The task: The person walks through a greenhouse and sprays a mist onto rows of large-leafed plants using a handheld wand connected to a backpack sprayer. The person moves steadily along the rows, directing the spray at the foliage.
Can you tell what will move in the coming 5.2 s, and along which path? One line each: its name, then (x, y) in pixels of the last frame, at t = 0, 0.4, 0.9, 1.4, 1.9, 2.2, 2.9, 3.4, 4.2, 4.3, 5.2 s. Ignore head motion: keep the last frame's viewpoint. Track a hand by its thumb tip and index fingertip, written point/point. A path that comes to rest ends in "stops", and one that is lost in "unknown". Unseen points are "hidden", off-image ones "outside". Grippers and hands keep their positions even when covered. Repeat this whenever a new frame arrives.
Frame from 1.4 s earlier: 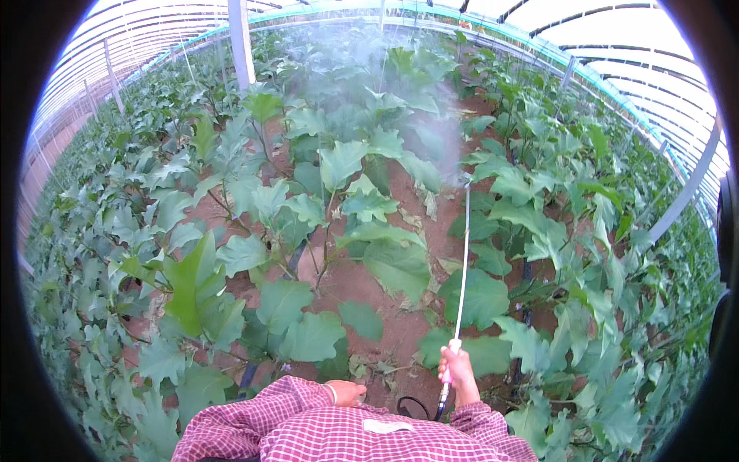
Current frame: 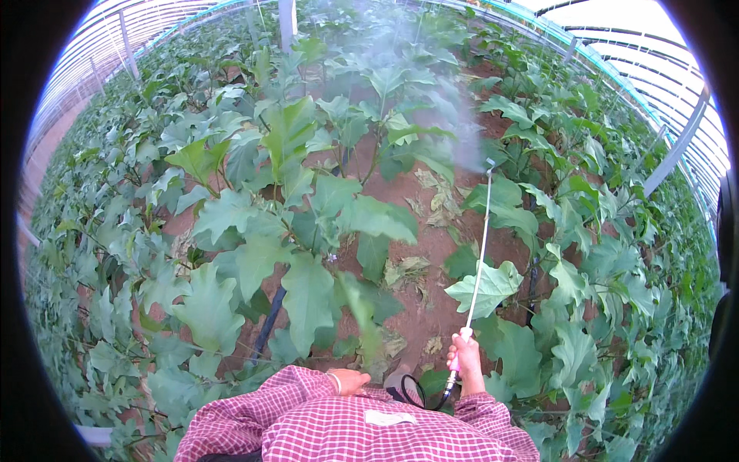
white spray wand with pink handle: (478, 281) (437, 355) (521, 344) (477, 394) outside outside outside outside hidden hidden hidden
left hand: (362, 393)/(365, 381) (368, 420)/(370, 408) outside/(366, 460) outside outside outside outside outside unknown
right hand: (455, 336)/(457, 338) (431, 400)/(431, 405) (467, 427)/(466, 429) (433, 461)/(435, 461) outside outside outside outside unknown

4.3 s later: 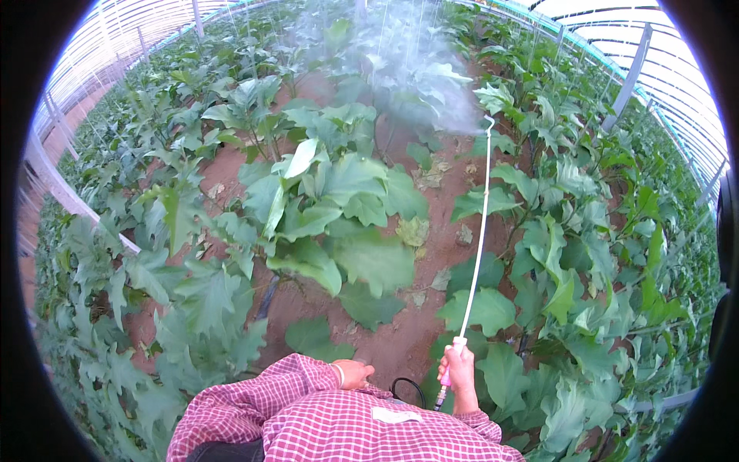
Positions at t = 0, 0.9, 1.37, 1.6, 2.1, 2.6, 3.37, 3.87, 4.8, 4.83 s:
white spray wand with pink handle: (478, 256) (482, 375) (407, 450) outside outside outside (451, 429) (487, 359) (547, 293) (543, 290)
left hand: (366, 387)/(369, 376) outside/(347, 458) outside outside outside outside outside (282, 299)/(287, 282) (268, 226)/(265, 220) (269, 227)/(267, 222)
right hand: (448, 348)/(448, 351) (439, 447)/(440, 449) outside outside outside outside outside (426, 448)/(428, 448) (439, 408)/(445, 410) (437, 407)/(444, 410)

